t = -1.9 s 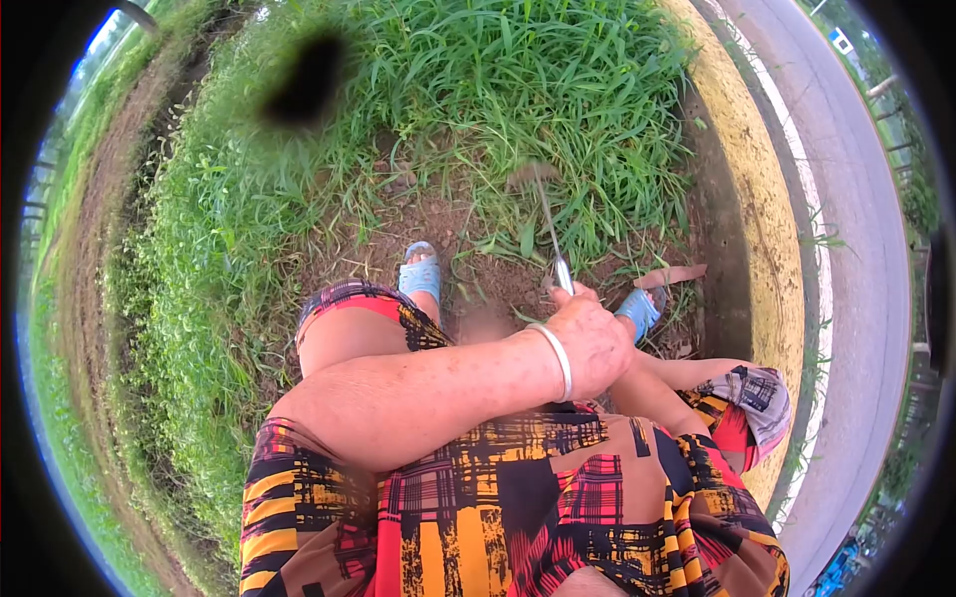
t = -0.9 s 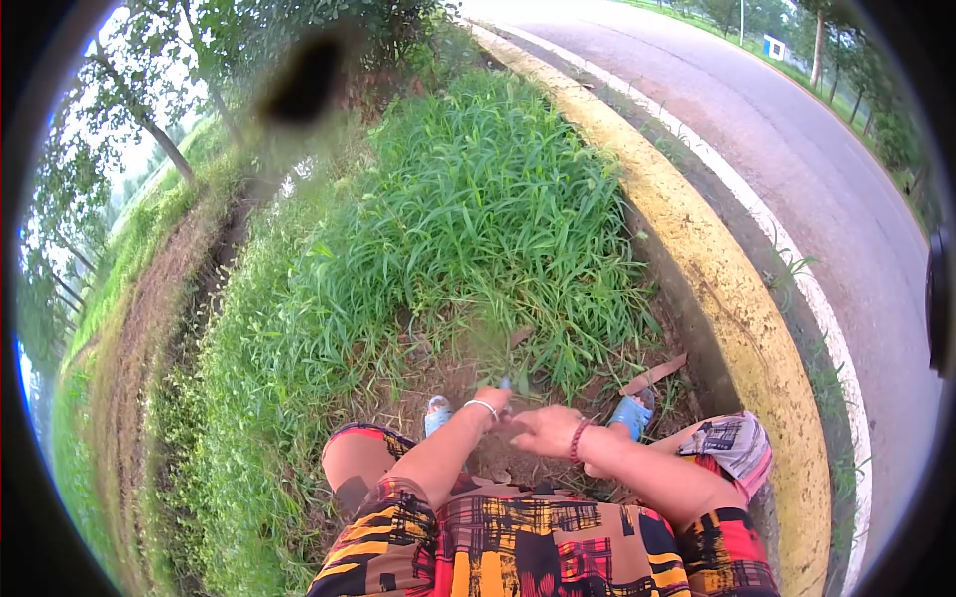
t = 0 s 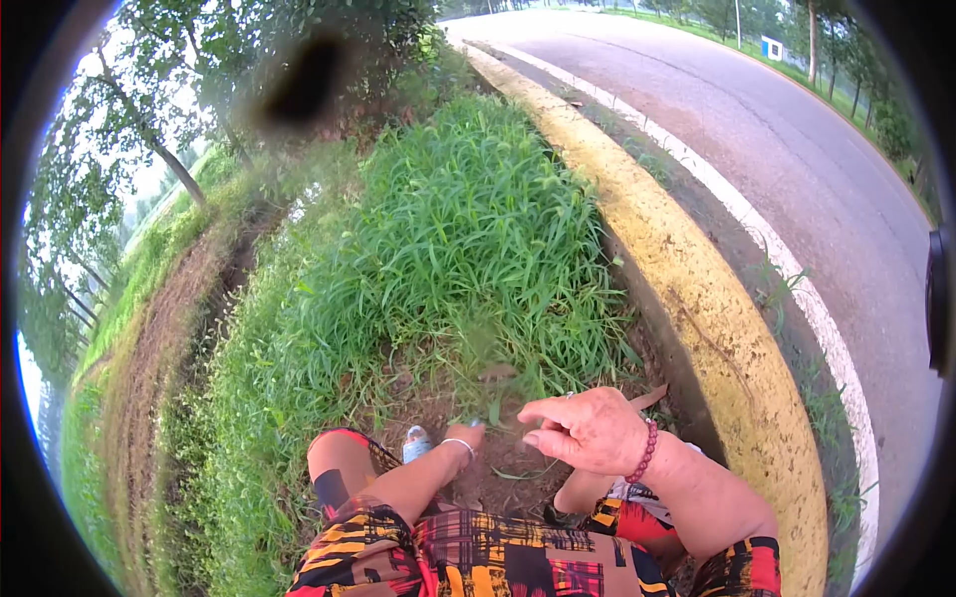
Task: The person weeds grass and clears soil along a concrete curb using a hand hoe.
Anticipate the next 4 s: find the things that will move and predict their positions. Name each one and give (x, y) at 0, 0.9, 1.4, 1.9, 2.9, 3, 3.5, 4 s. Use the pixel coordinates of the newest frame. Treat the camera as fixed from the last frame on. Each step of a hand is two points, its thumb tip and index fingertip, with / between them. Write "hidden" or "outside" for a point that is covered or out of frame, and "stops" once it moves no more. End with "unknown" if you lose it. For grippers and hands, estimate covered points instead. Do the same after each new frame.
metal hand hoe: (484, 406) (486, 415) (486, 386) (469, 361) (464, 403) (442, 366) (465, 396) (467, 408)
left hand: (482, 427)/(479, 439) (491, 441)/(485, 452) (496, 425)/(498, 434) (476, 410)/(479, 421) (465, 425)/(469, 437) (453, 406)/(457, 417) (464, 424)/(463, 436) (471, 427)/(468, 436)
right hand: (533, 443)/(532, 422) (575, 432)/(576, 413) (582, 419)/(582, 401) (576, 412)/(575, 396) (560, 396)/(561, 383) (561, 394)/(562, 381) (569, 396)/(569, 382) (573, 401)/(570, 385)

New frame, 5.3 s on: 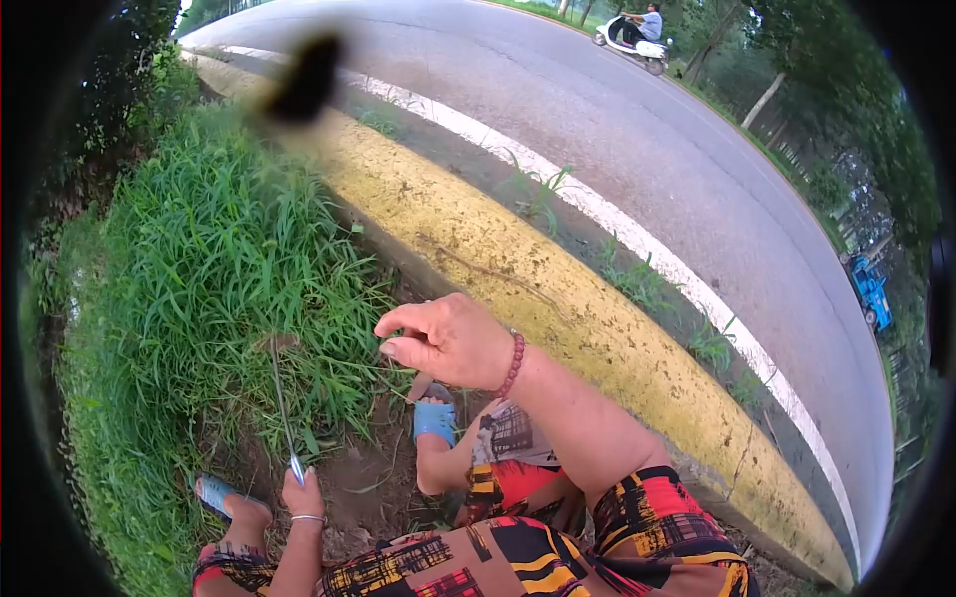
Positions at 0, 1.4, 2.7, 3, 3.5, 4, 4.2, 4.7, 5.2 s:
metal hand hoe: (285, 421) (406, 372) (403, 363) (402, 376) (354, 372) (363, 339) (361, 329) (360, 337) (446, 349)
thin twig: (485, 270) (485, 270) (485, 270) (485, 270) (485, 270) (485, 270) (485, 270) (476, 266) (570, 318)
left hand: (311, 472)/(304, 479) (396, 408)/(399, 421) (393, 408)/(395, 425) (384, 421)/(382, 437) (342, 417)/(333, 425) (344, 371)/(335, 367) (336, 356)/(335, 353) (353, 373)/(350, 383) (428, 372)/(420, 397)
right hand: (393, 348)/(389, 334) (437, 324)/(430, 320) (443, 321)/(430, 316) (454, 314)/(440, 310) (466, 291)/(452, 287) (496, 258)/(479, 255) (484, 241)/(474, 242) (466, 268)/(473, 261) (557, 315)/(555, 309)

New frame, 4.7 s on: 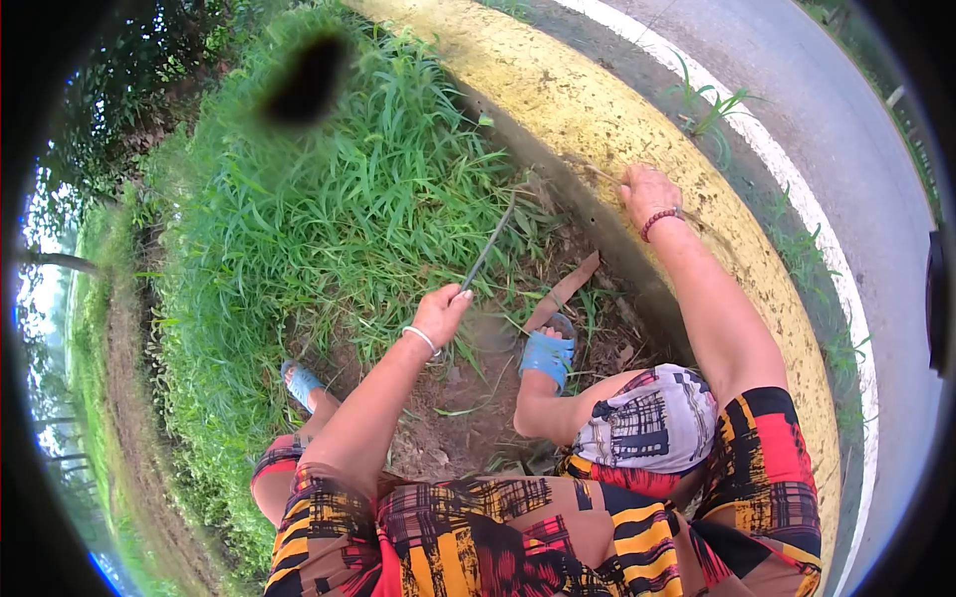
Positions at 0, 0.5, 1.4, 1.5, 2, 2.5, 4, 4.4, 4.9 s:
metal hand hoe: (484, 254) (589, 288) (599, 289) stops
thin twig: (645, 194) (738, 291) (735, 318) (740, 321) (736, 328) (733, 338) (737, 314) (729, 339) (763, 325)
left hand: (469, 297)/(465, 307) (562, 314)/(547, 341) (572, 317)/(558, 325) (574, 316)/(559, 324) (575, 317)/(561, 330) (574, 317)/(559, 331) (574, 320)/(561, 336) stops
right hand: (624, 188)/(634, 181) (727, 279)/(723, 269) (695, 283)/(688, 274) (702, 281)/(694, 270) (699, 284)/(696, 281) (703, 296)/(696, 288) (700, 284)/(692, 276) (708, 298)/(698, 294) (743, 293)/(734, 283)

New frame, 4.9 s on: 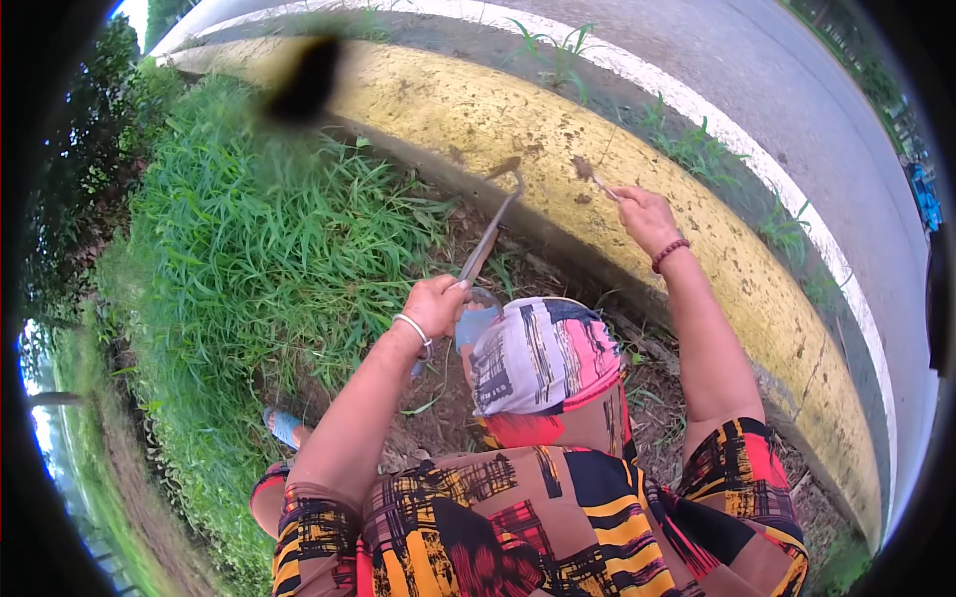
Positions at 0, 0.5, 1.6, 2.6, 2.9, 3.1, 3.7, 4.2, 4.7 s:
metal hand hoe: (481, 246) (493, 257) (481, 256) (465, 252) (462, 255) stops
thin twig: (657, 222) (636, 200) (614, 214) (600, 189) (605, 214) (602, 210) (546, 235) (526, 256) (594, 191)
right hand: (621, 200)/(613, 195) (582, 179)/(594, 191) (559, 196)/(579, 205) (542, 184)/(559, 193) (545, 207)/(564, 211) (544, 200)/(559, 211) (510, 206)/(517, 227) (488, 239)/(499, 249) (541, 182)/(556, 188)

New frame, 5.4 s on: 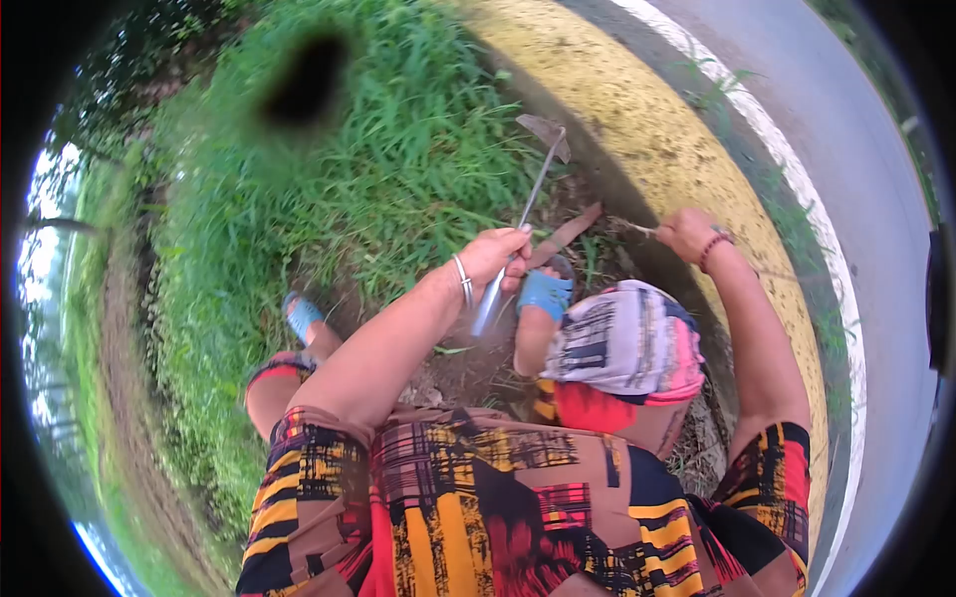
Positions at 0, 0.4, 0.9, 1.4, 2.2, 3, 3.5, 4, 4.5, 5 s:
metal hand hoe: (526, 215) (403, 288) (362, 282) (363, 268) (399, 304) (369, 241) (367, 270) (360, 291) (362, 291) (322, 267)
left hand: (528, 232)/(525, 254) (418, 306)/(416, 311) (378, 302)/(381, 311) (383, 292)/(385, 302) (413, 328)/(416, 342) (389, 273)/(391, 284) (377, 306)/(372, 312) (359, 317)/(356, 314) (353, 318)/(350, 317) (333, 287)/(344, 292)
right hand: (663, 236)/(667, 237) (633, 220)/(626, 197) (435, 377)/(434, 348) (451, 390)/(448, 354) (477, 375)/(464, 339) (448, 361)/(435, 321) (473, 333)/(448, 305) (481, 317)/(461, 293) (467, 326)/(456, 290) (450, 326)/(440, 290)

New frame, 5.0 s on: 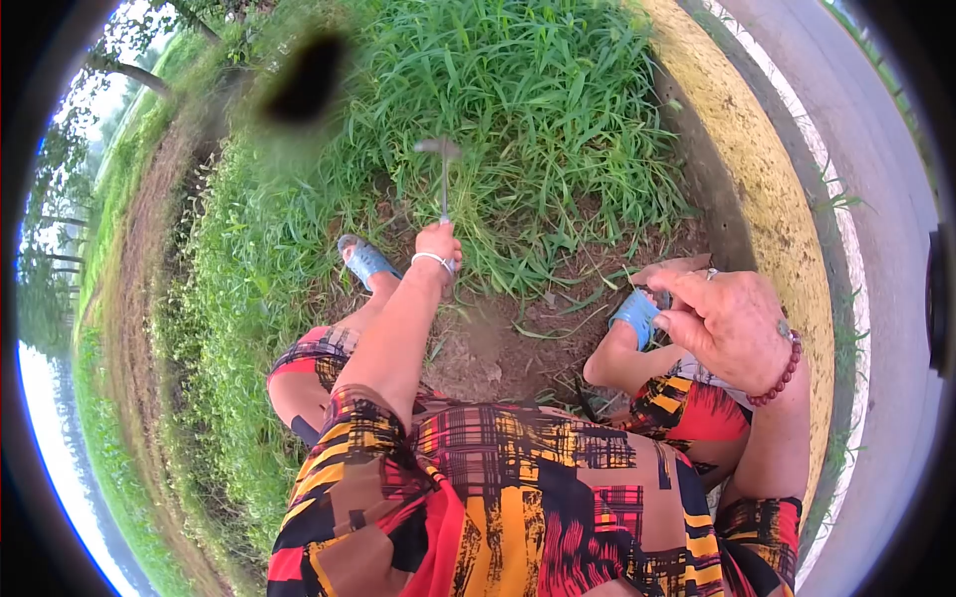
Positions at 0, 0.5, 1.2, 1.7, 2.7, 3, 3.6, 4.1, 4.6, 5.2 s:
metal hand hoe: (445, 201) (465, 223) (451, 204) (518, 269) (476, 217) (517, 269) (443, 248) (452, 275) (486, 223) (527, 171)
left hand: (449, 226)/(457, 236) (464, 259)/(466, 266) (455, 233)/(461, 238) (517, 296)/(514, 306) (492, 240)/(492, 249) (507, 301)/(498, 306) (428, 282)/(419, 274) (424, 296)/(417, 284) (474, 256)/(474, 255) (542, 284)/(532, 272)
right hand: (668, 322)/(667, 286) (661, 321)/(661, 287) (658, 317)/(655, 285) (647, 316)/(647, 281) (643, 318)/(641, 284) (648, 317)/(644, 286) (667, 313)/(653, 285) (662, 311)/(655, 283) (641, 254)/(647, 234) (520, 191)/(521, 200)

